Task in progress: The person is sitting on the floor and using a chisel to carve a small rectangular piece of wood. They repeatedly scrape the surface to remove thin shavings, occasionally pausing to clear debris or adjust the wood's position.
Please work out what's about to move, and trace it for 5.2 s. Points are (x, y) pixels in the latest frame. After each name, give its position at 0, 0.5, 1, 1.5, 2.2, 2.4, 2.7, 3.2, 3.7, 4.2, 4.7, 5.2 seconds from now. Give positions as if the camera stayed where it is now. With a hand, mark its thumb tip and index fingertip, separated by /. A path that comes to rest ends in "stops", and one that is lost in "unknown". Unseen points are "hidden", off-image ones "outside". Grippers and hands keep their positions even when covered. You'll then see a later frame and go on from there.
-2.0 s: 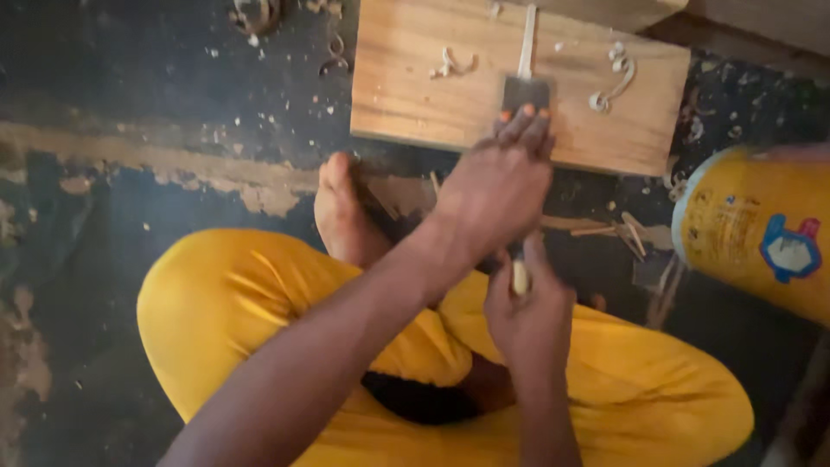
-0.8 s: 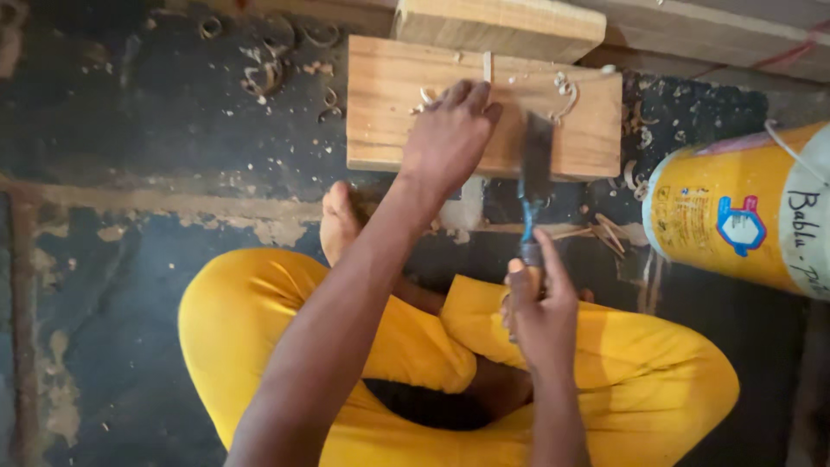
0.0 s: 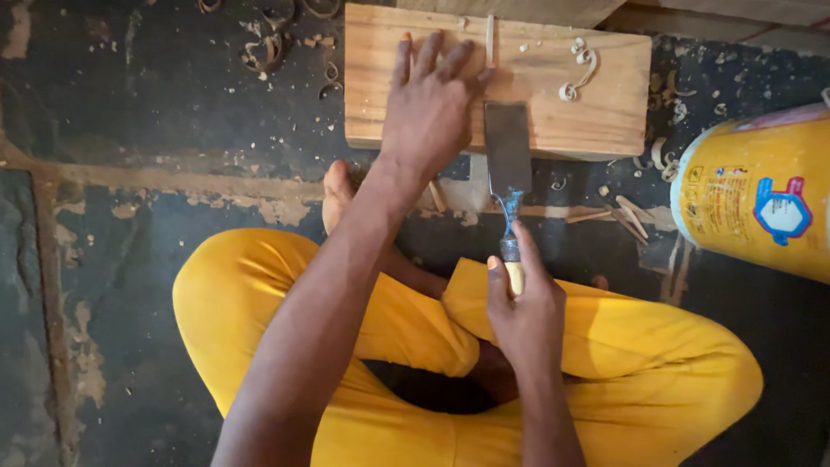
wide chisel with wooden handle: (511, 201) (501, 195) (493, 197) (495, 197) (488, 190) (491, 182) (484, 122) (548, 151) (522, 196) (520, 194) (516, 197) (505, 193)
thin pale wooden strip: (490, 42) (488, 42) (489, 43) (487, 47) (475, 48) (475, 48) (475, 48) (475, 48) (487, 43) (482, 50) (488, 49) (489, 50)
ring-shaped wood shaving: hidden hidden hidden hidden hidden hidden (477, 22) (581, 29) (616, 78) stops
small twisted wood shaving: (421, 66) (421, 66) (421, 66) (421, 66) (421, 66) (421, 66) (421, 66) (421, 66) (421, 66) (421, 66) (406, 38) (395, 39)
left hand: (454, 102)/(491, 69) (457, 107)/(487, 70) (459, 98)/(487, 69) (458, 99)/(486, 67) (541, 194)/(596, 195) (546, 183)/(588, 181) (549, 106)/(580, 106) (476, 120)/(497, 94) (469, 108)/(484, 86) (466, 96)/(473, 91) (466, 92)/(483, 75) (466, 92)/(485, 73)
right hand: (493, 257)/(516, 223) (488, 253)/(509, 217) (481, 257)/(501, 223) (482, 255)/(502, 221) (477, 257)/(487, 232) (475, 245)/(492, 214) (472, 172)/(482, 143) (522, 199)/(547, 166) (505, 255)/(526, 225) (500, 253)/(523, 219) (501, 258)/(520, 227) (493, 254)/(509, 222)

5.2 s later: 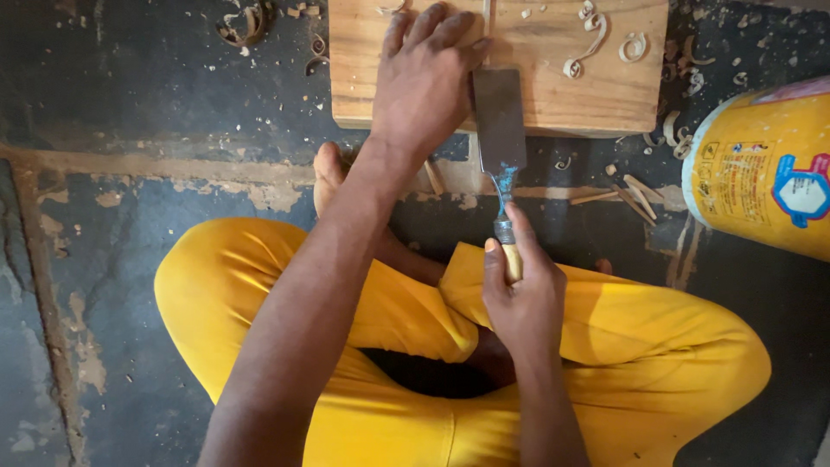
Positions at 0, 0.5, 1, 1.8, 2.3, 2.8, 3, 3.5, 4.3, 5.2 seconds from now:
wide chisel with wooden handle: (504, 178) (482, 126) (496, 111) (523, 153) (532, 140) (482, 127) (503, 118) (570, 175) (552, 157) (551, 156)
thin pale wooden strip: (488, 18) (472, 2) (472, 1) hidden hidden hidden hidden outside (490, 47) (481, 12)
left hand: (463, 67)/(484, 45) (479, 104)/(491, 71) (453, 61)/(477, 20) outside/(367, 8) outside (393, 15)/(385, 8) (387, 17)/(380, 7) outside/(470, 3) (484, 39)/(495, 0) (479, 36)/(480, 14)
right hand: (491, 244)/(509, 209) (472, 192)/(487, 142) (482, 178)/(503, 137) (496, 215)/(526, 167) (515, 206)/(543, 161) (478, 197)/(499, 156) (495, 183)/(517, 141) (556, 232)/(581, 191) (527, 217)/(551, 170) (527, 218)/(554, 171)

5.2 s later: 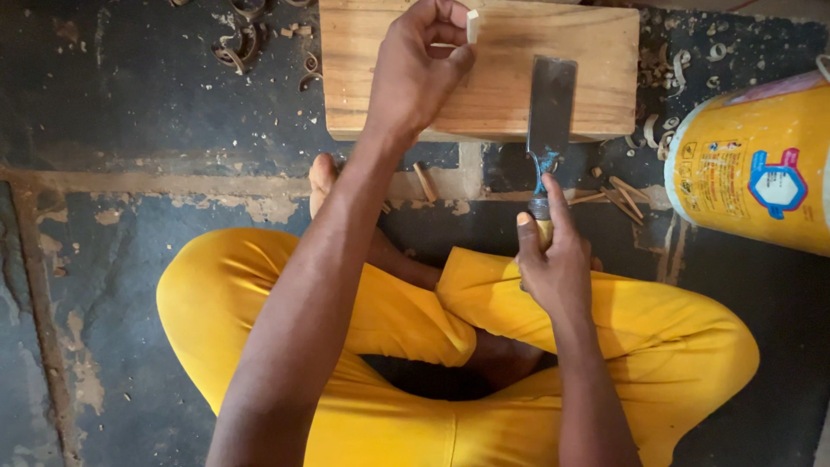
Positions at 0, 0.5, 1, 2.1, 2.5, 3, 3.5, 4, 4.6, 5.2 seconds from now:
thin pale wooden strip: (472, 27) (469, 49) (474, 53) (470, 55) (467, 54) (472, 53) (469, 56) (469, 53) (465, 50) (467, 58)
left hand: (472, 49)/(472, 29) (466, 41)/(477, 15) (469, 43)/(476, 12) (470, 41)/(481, 27) (463, 45)/(473, 13) (466, 42)/(463, 4) (464, 35)/(469, 3) (460, 41)/(466, 6) (465, 40)/(459, 3) (457, 24)/(460, 13)

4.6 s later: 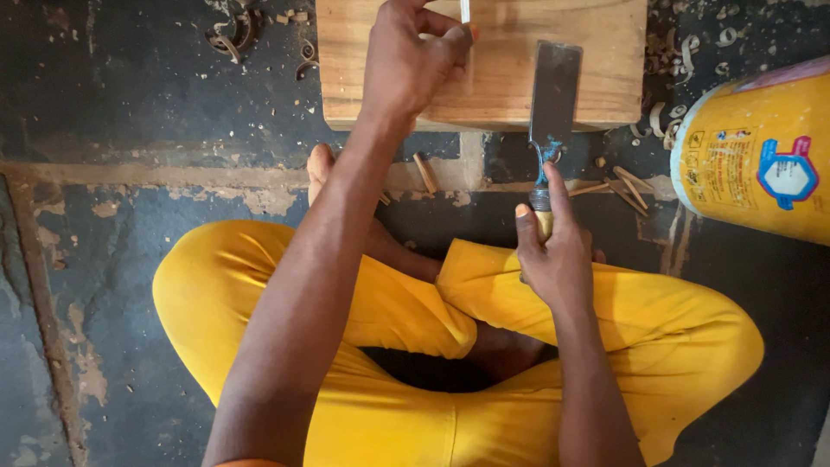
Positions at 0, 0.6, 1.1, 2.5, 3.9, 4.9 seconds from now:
wide chisel with wooden handle: (547, 148) (546, 148) (546, 149) (512, 170) (499, 168) (489, 139)
thin pale wooden strip: (467, 39) (468, 47) (456, 7) (480, 28) (479, 30) (478, 34)
left hand: (467, 28)/outside (459, 13)/(462, 1) (458, 6)/outside (454, 67)/(476, 56) (454, 67)/(473, 55) (491, 125)/(487, 102)
right hand: (521, 210)/(549, 160) (521, 212)/(549, 162) (522, 215)/(550, 165) (496, 237)/(519, 192) (488, 233)/(506, 194) (476, 209)/(489, 167)

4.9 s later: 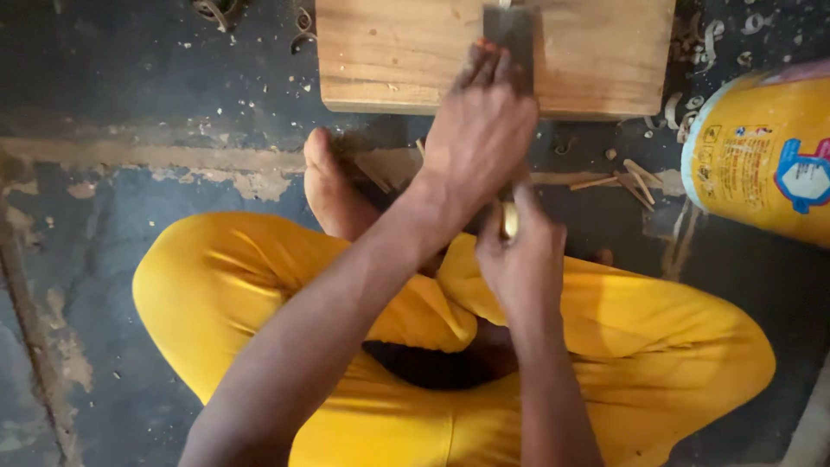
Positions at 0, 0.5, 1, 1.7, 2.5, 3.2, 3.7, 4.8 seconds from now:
wide chisel with wooden handle: (508, 127) (504, 81) (530, 155) (497, 83) (548, 156) (523, 140) (544, 143) (538, 143)
thin pale wooden strip: (504, 4) (504, 4) (504, 4) hidden hidden (605, 210) (585, 239) (585, 239)
short tan wooden stick: (421, 150) (421, 150) (421, 150) (421, 150) (421, 150) (421, 150) hidden (474, 5)
left hand: (510, 110)/(507, 84) (497, 92)/(508, 29) (443, 41)/(451, 1) (495, 80)/(498, 55) (483, 25)/outside (639, 194)/(633, 155) (425, 139)/(425, 133) (461, 34)/outside
right hand: (491, 205)/(508, 159) (486, 157)/(504, 106) (512, 227)/(536, 181) (477, 162)/(486, 129) (521, 220)/(551, 175) (480, 224)/(490, 200) (501, 216)/(540, 152) (498, 210)/(540, 150)

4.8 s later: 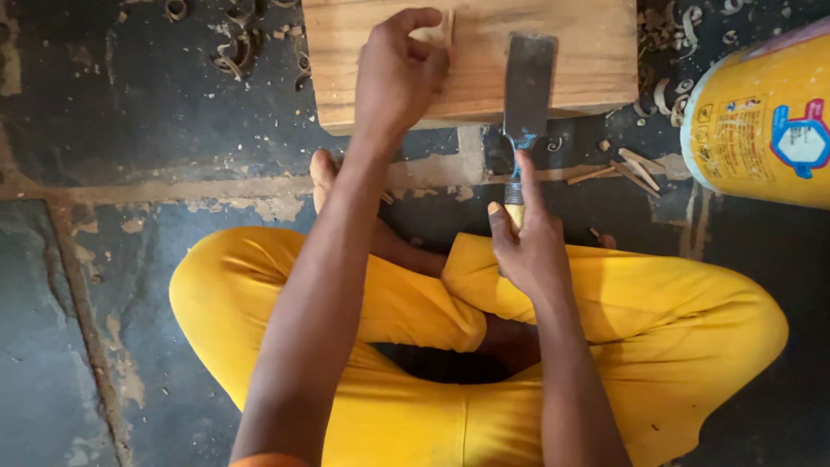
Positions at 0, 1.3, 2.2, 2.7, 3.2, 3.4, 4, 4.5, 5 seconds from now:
wide chisel with wooden handle: (523, 140) (520, 138) (476, 136) (475, 134) (476, 131) (476, 127) (471, 132) (470, 129) (470, 113)
left hand: (440, 53)/(436, 18) (433, 36)/(446, 16) (432, 52)/(452, 15) (434, 51)/(448, 28) (436, 56)/(446, 26) (467, 97)/(477, 39) (447, 57)/(454, 28) (450, 53)/(456, 44) (481, 108)/(476, 76)
right hand: (493, 206)/(525, 146) (501, 209)/(537, 156) (471, 207)/(486, 164) (471, 205)/(485, 159) (471, 199)/(483, 155) (471, 195)/(484, 153) (467, 198)/(479, 159) (467, 197)/(479, 158) (454, 197)/(471, 182)

